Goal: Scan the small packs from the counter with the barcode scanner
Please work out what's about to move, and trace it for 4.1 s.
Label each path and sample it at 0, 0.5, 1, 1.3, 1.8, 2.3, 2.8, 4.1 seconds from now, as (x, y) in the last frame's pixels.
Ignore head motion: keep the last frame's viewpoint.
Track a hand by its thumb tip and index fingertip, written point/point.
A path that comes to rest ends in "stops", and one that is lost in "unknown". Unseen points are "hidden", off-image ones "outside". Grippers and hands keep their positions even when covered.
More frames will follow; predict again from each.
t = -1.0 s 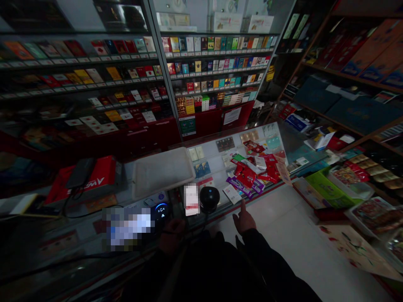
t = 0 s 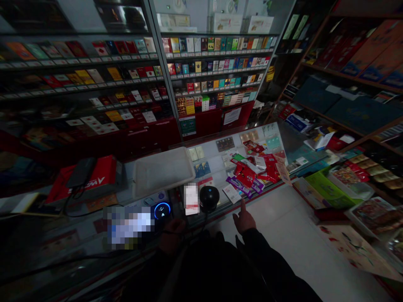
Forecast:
small white box pack: (232, 194) (232, 194) (230, 193) (231, 196) (231, 197) (231, 197) (231, 197) (224, 175)
left hand: (187, 221)/(185, 226) (186, 221)/(184, 226) (188, 222)/(187, 227) (188, 222)/(187, 227) (189, 222)/(188, 227) (190, 221)/(188, 227) (189, 222)/(188, 227) (215, 179)/(213, 168)
right hand: (236, 214)/(244, 200) (238, 207)/(243, 198) (230, 203)/(237, 194) (231, 205)/(239, 198) (232, 207)/(239, 199) (231, 207)/(238, 199) (232, 207)/(237, 199) (225, 187)/(228, 175)

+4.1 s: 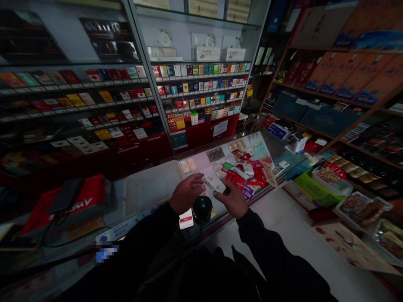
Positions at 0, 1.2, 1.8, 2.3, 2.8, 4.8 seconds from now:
small white box pack: (215, 183) (210, 181) (206, 185) (207, 186) (205, 189) (152, 184)
right hand: (216, 194)/(218, 183) (218, 182)/(214, 180) (215, 184)/(210, 185) (213, 187)/(210, 189) (213, 188)/(208, 189) (227, 182)/(226, 181)

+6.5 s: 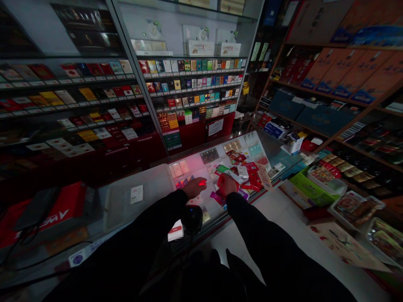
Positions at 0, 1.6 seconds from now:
red snack packet: (222, 180) (196, 194)
left hand: (206, 186)/(208, 182) (191, 190)/(190, 195)
right hand: (221, 181)/(221, 179) (209, 191)/(206, 186)

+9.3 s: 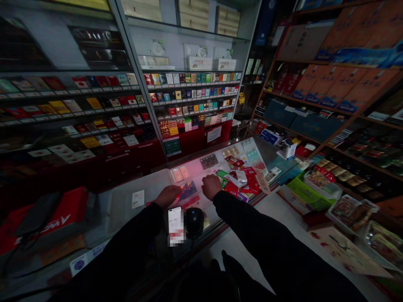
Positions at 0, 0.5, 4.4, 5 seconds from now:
red and white snack packet: hidden (226, 192) (150, 204) (146, 206)
right hand: (203, 186)/(204, 184) (227, 182)/(229, 181) (160, 198)/(160, 194) (150, 204)/(151, 200)

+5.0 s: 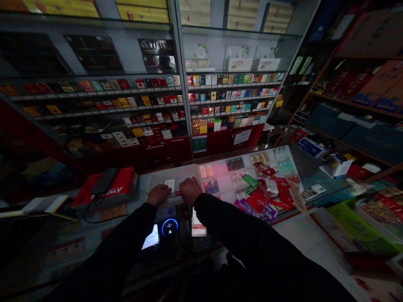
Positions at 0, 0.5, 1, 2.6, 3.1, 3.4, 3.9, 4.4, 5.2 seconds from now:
purple stick packet: (243, 207) (243, 207) (243, 207) (247, 203) (245, 200) (242, 197) (228, 190) (216, 192) (196, 187)
left hand: (171, 188)/(170, 192) (203, 183)/(202, 183) (228, 189)/(227, 192) (237, 202)/(236, 196) (236, 199)/(234, 196) (231, 194)/(230, 193) (215, 185)/(215, 182) (202, 189)/(204, 184) (185, 187)/(184, 184)
right hand: (181, 192)/(182, 188) (212, 185)/(213, 182) (245, 198)/(246, 196) (254, 217)/(255, 213) (252, 213)/(251, 209) (251, 207)/(249, 203) (235, 197)/(235, 195) (228, 197)/(228, 191) (211, 187)/(211, 183)

